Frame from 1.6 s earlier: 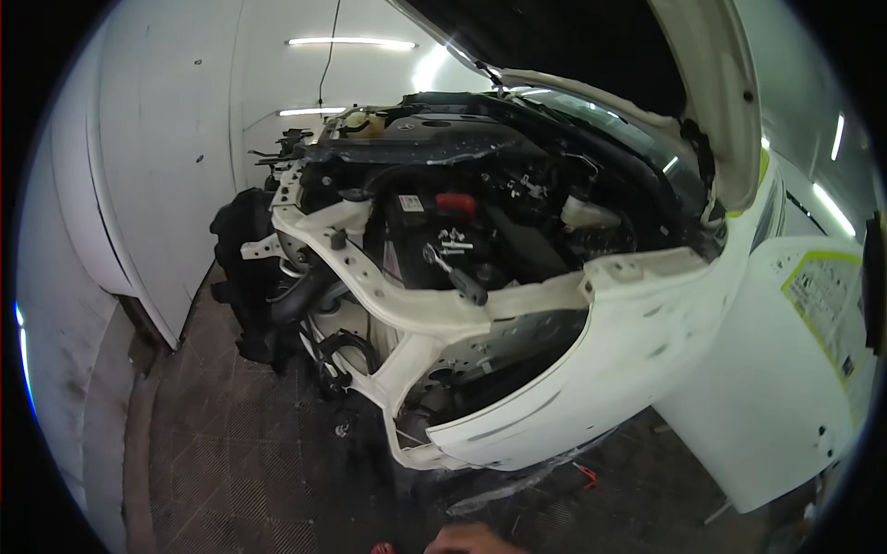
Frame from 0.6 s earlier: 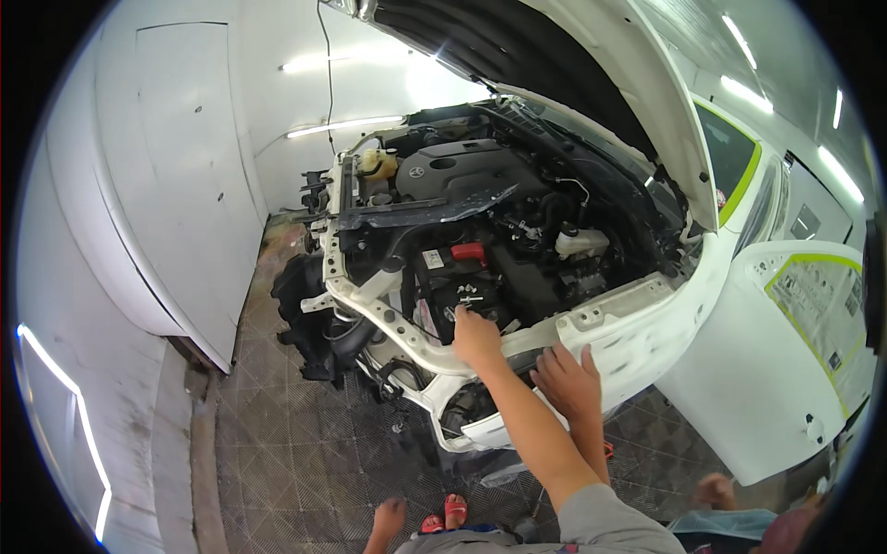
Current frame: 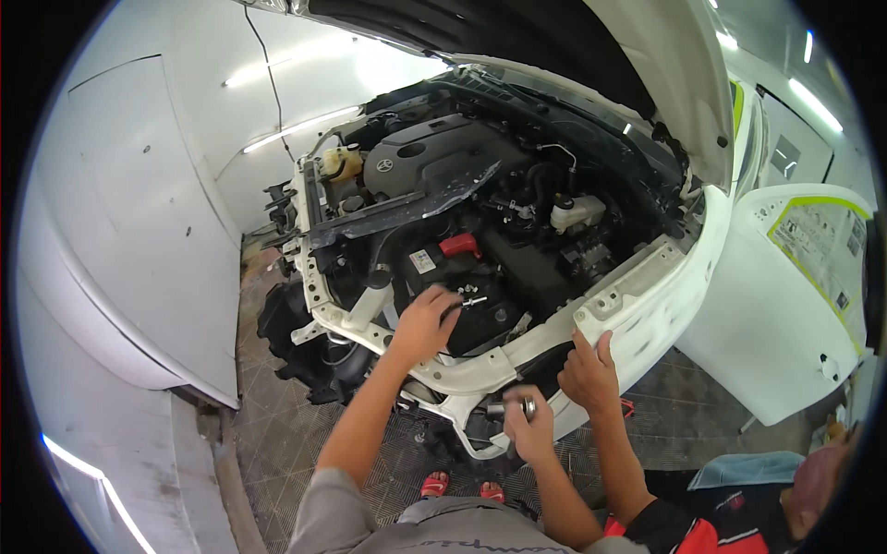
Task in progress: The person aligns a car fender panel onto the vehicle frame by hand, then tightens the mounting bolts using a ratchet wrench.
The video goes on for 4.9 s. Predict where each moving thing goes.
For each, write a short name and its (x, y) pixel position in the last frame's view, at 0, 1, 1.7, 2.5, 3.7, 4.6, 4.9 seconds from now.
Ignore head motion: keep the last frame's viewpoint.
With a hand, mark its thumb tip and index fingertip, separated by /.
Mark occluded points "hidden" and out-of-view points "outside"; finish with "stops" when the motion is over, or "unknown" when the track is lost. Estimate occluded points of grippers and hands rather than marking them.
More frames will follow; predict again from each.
ratchet wrench with black handle: (527, 409) (516, 456) (513, 453) (529, 465) (536, 457) stops
small silver bolt: hidden hidden (584, 286) (601, 298) (600, 296) (597, 299) (592, 295)
left hand: (455, 311)/(457, 300) (460, 286)/(470, 284) (585, 291)/(584, 284) (592, 303)/(597, 297) (595, 300)/(598, 294) (591, 300)/(588, 293) (586, 297)/(580, 289)
right hand: (507, 406)/(507, 399) (501, 446)/(503, 445) (497, 447)/(499, 443) (516, 457)/(515, 455) (524, 450)/(523, 448) stops

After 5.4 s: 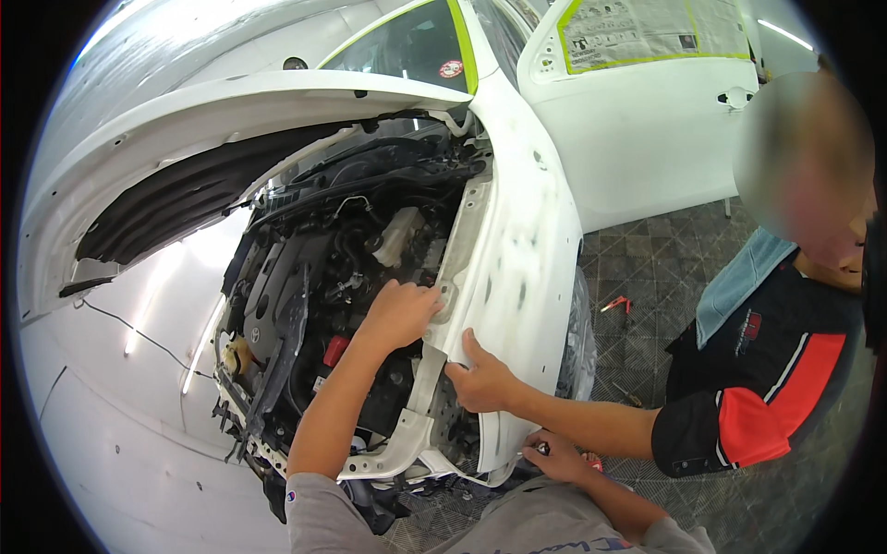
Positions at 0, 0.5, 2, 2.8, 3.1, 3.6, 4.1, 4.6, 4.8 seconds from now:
ratchet wrench with black handle: (542, 449) (544, 449) (546, 445) (551, 442) (549, 445) (557, 446) stops
left hand: (430, 311)/(425, 309) (438, 309)/(430, 308) (442, 309)/(436, 306) (441, 308)/(434, 302) (440, 305)/(432, 305) (441, 302)/(430, 303) (434, 312)/(435, 308) (447, 310)/(447, 310) (442, 308)/(446, 305)
right hand: (525, 452)/(527, 448) (530, 453)/(532, 448) (532, 451)/(535, 447) (538, 445)/(539, 442) (537, 448)/(539, 445) (544, 448)/(548, 444) (544, 451)/(548, 444) (545, 452)/(547, 449) (543, 454)/(545, 451)

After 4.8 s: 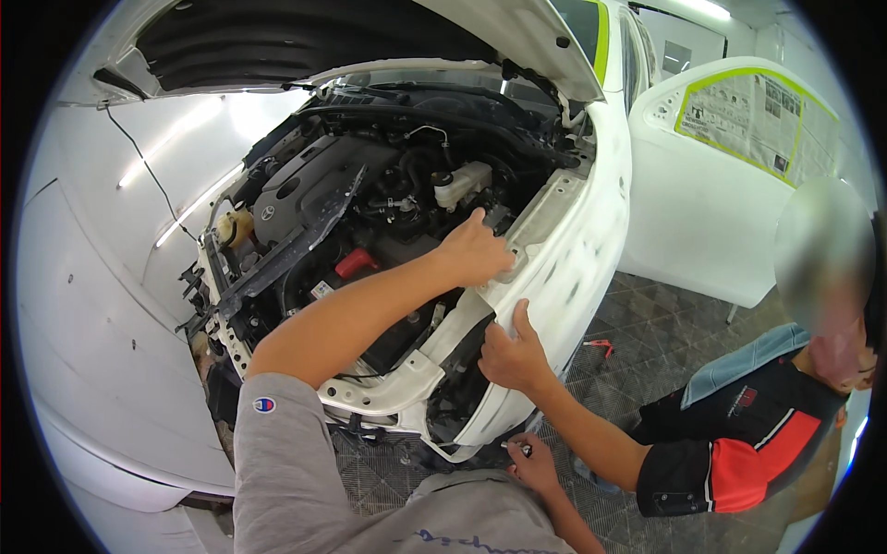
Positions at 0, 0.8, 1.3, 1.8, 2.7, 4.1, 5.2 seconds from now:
ratchet wrench with black handle: (525, 449) (528, 445) (531, 444) (535, 445) (580, 306) (549, 248) (571, 265)
left hand: (497, 268)/(498, 267) (493, 276)/(494, 274) (494, 269)/(503, 262) (491, 271)/(495, 264) (388, 346)/(385, 343) (395, 375)/(383, 359) (393, 369)/(384, 361)
right hand: (511, 448)/(512, 446) (515, 445)/(516, 443) (518, 442)/(517, 442) (523, 444)/(523, 444) (552, 318)/(559, 308) (546, 261)/(545, 245) (524, 256)/(537, 256)

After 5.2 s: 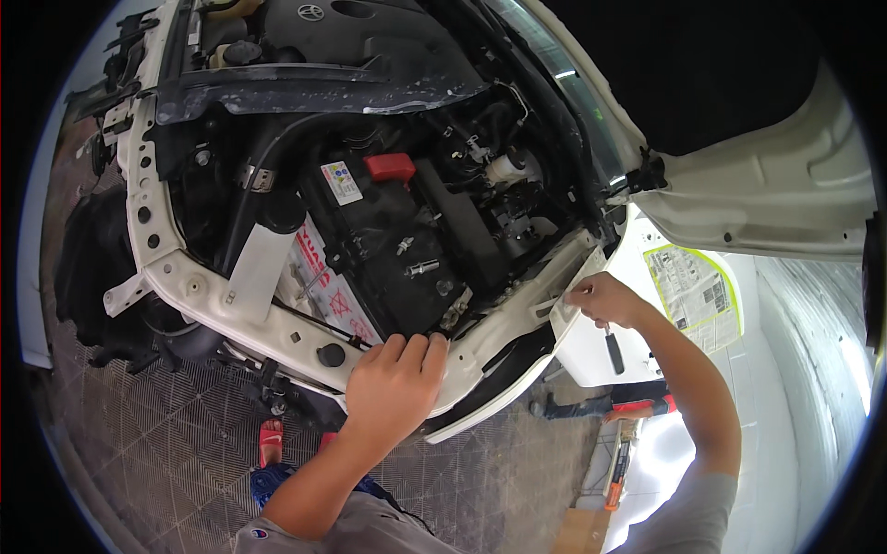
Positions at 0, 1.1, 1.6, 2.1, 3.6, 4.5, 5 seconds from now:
ratchet wrench with black handle: (607, 332) (591, 288) (599, 299) (615, 324) (496, 483) (462, 473) (531, 485)
small silver bolt: hidden hidden hidden hidden hidden (477, 296) (512, 450)
left hand: (437, 356)/(437, 345) (435, 363)/(439, 342) (443, 357)/(442, 344) (442, 355)/(443, 343) (408, 255)/(410, 240) (479, 290)/(472, 291) (514, 447)/(509, 446)
right hand: (573, 297)/(576, 301) (578, 303)/(582, 299) (584, 309)/(581, 295) (575, 288)/(586, 303) (477, 488)/(469, 471) (445, 469)/(445, 460) (518, 467)/(534, 459)

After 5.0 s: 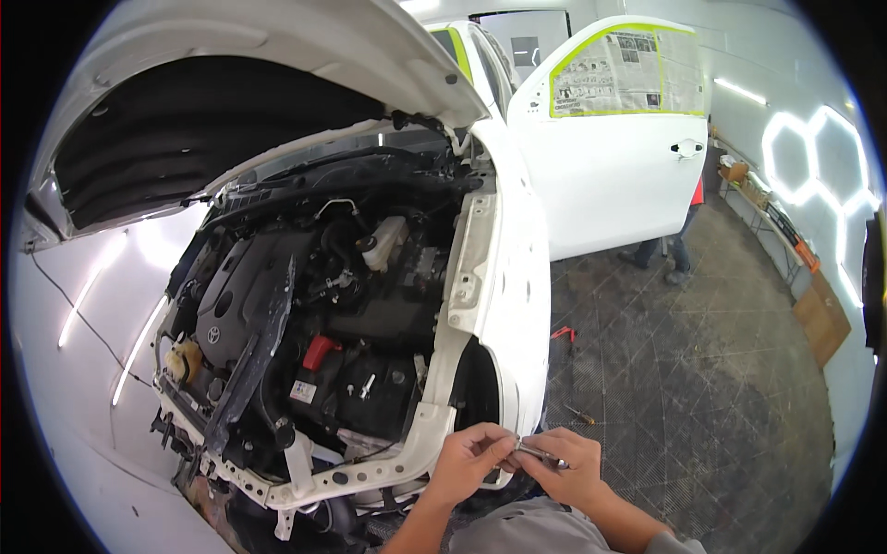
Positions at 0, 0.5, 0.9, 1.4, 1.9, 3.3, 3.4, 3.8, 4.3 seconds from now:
ratchet wrench with black handle: (553, 461) (563, 374) (571, 345) (573, 342) (572, 347) (568, 361) stops
small silver bolt: (517, 443) (520, 370) (505, 292) (466, 209) (463, 210) (472, 209) (471, 208) (469, 206) hidden
left hand: (510, 443)/(515, 441) (519, 375)/(520, 367) (506, 295)/(503, 296) (470, 213)/(462, 214) (465, 212)/(457, 211) (473, 213)/(468, 209) (472, 211)/(466, 209) stops
right hand: (523, 457)/(529, 442) (537, 380)/(537, 369) (557, 352)/(550, 351) (566, 348)/(556, 350) (568, 353)/(559, 356) (566, 366)/(556, 372) (567, 367)/(556, 374) (568, 368)/(557, 374) (571, 373)/(562, 377)

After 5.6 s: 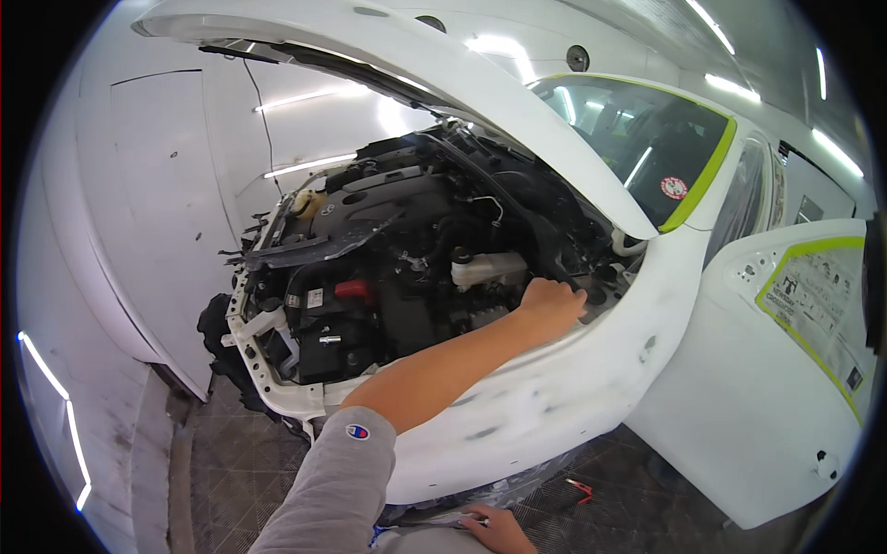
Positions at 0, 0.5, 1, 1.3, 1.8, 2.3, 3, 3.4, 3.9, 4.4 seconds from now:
left hand: (569, 315)/(571, 305) (565, 322)/(564, 317) (571, 317)/(557, 309) (569, 318)/(558, 313) (565, 319)/(550, 319) (562, 317)/(567, 305) (569, 319)/(568, 311) (565, 319)/(558, 311) stops

